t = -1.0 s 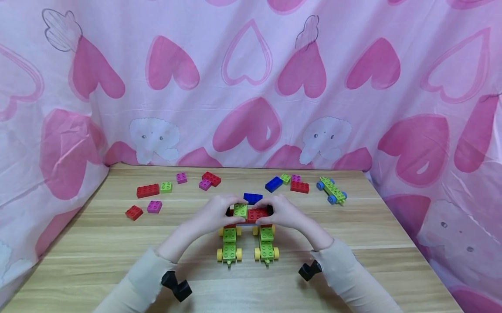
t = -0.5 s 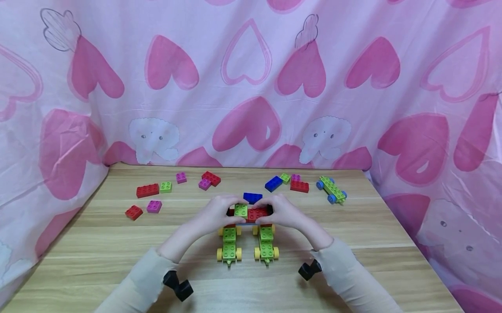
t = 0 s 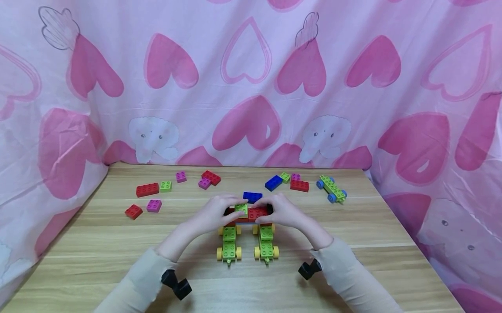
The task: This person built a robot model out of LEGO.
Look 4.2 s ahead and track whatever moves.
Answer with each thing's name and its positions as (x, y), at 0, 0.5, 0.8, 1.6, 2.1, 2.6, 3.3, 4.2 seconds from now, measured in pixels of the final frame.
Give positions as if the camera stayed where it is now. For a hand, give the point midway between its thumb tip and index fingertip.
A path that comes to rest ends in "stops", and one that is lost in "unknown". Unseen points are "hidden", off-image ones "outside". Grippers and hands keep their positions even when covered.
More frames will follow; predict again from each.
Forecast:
left hand: (248, 209) (246, 210) (246, 210) (247, 209) (247, 210) (242, 211) (237, 216) (236, 217)
right hand: (253, 216) (253, 216) (253, 216) (253, 216) (253, 216) (253, 216) (236, 211) (238, 212)

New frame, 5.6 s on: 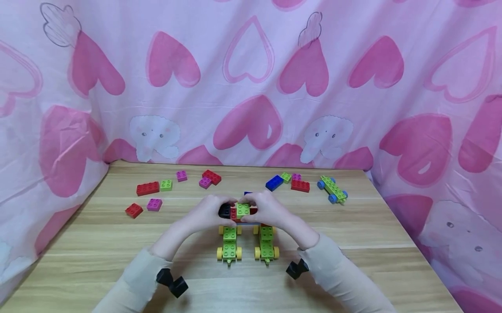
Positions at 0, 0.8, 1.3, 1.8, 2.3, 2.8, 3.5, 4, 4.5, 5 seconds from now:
lime green square brick: (166, 185) (166, 185) (166, 185) (166, 185) (167, 185) (174, 179) (211, 182) (240, 197) (253, 202) (257, 204)
left hand: (238, 214) (194, 179) (170, 174) (168, 184) (168, 185) (173, 179) (214, 182) (242, 197) (254, 201) (254, 204)
right hand: (239, 213) (253, 212) (256, 216) (256, 216) (256, 216) (256, 216) (255, 202) (254, 198) (255, 202) (258, 205)

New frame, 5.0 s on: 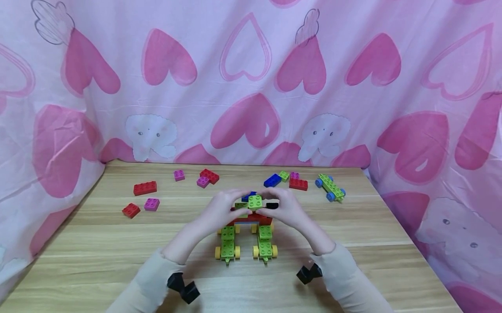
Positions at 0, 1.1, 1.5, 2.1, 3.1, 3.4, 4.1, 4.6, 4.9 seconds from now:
left hand: (252, 203) (247, 213) (246, 212) (245, 216) stops
right hand: (256, 204) (255, 212) (255, 213) (251, 211) stops

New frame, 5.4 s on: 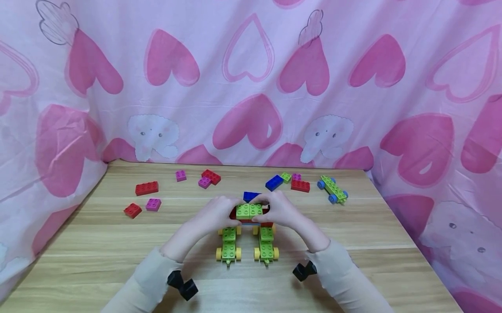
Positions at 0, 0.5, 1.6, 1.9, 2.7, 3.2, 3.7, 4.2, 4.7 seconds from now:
blue rectangular brick: (251, 197) (251, 197) (251, 197) (251, 197) (253, 197) (255, 197) (262, 188) (262, 186) (251, 198)
left hand: (245, 218) (245, 214) (245, 213) (245, 213) (245, 213) (245, 213) (245, 212) (240, 208) (238, 202)
right hand: (251, 213) (251, 213) (265, 188) (261, 192) (256, 198) (258, 198) (267, 190) (266, 188) (256, 199)

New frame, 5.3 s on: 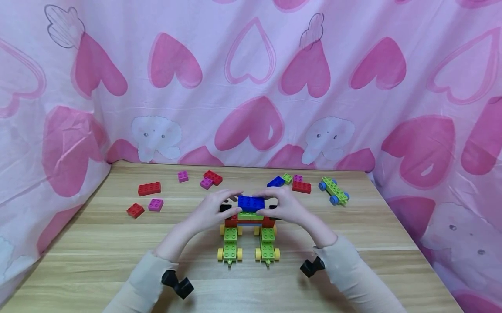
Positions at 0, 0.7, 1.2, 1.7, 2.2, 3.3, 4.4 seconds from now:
left hand: (242, 201) (244, 204) (245, 206) (244, 207) (244, 206) (244, 207) (243, 216)
right hand: (255, 205) (254, 207) (255, 208) (255, 208) (255, 208) (255, 210) (243, 207)

